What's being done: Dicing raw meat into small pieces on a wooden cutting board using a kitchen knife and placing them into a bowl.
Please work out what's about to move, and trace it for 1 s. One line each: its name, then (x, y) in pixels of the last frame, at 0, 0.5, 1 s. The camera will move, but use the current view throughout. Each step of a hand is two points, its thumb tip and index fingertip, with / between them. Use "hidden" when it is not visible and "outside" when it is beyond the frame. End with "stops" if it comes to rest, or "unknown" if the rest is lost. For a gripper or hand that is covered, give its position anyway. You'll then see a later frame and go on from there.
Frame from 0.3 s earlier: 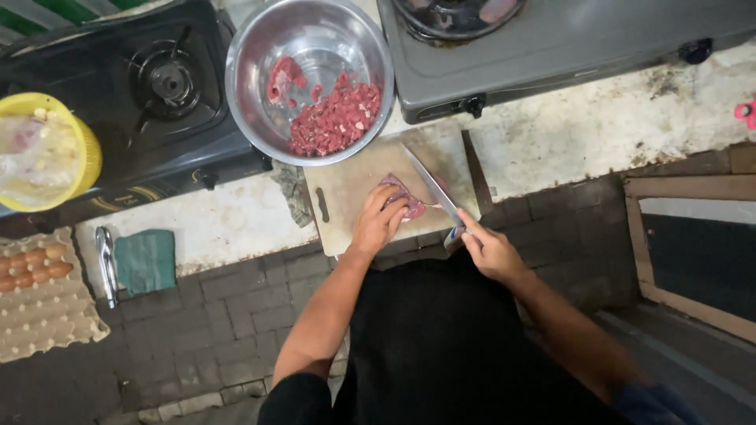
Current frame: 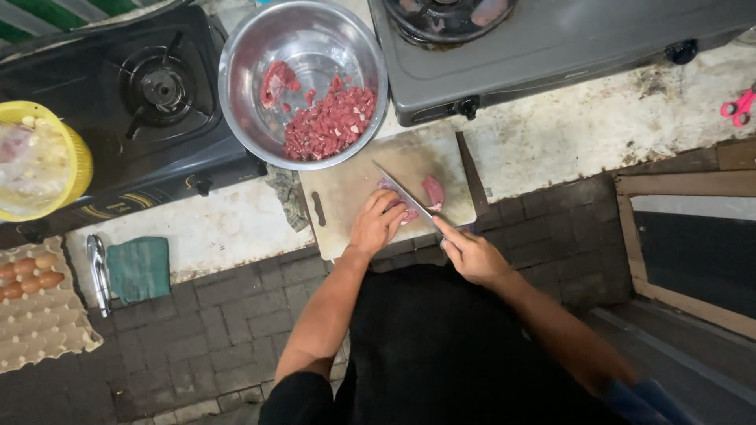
kitchen knife: (413, 202) (405, 194) (399, 190)
right hand: (445, 243)/(433, 218) (436, 235)/(422, 212) (430, 230)/(415, 207)

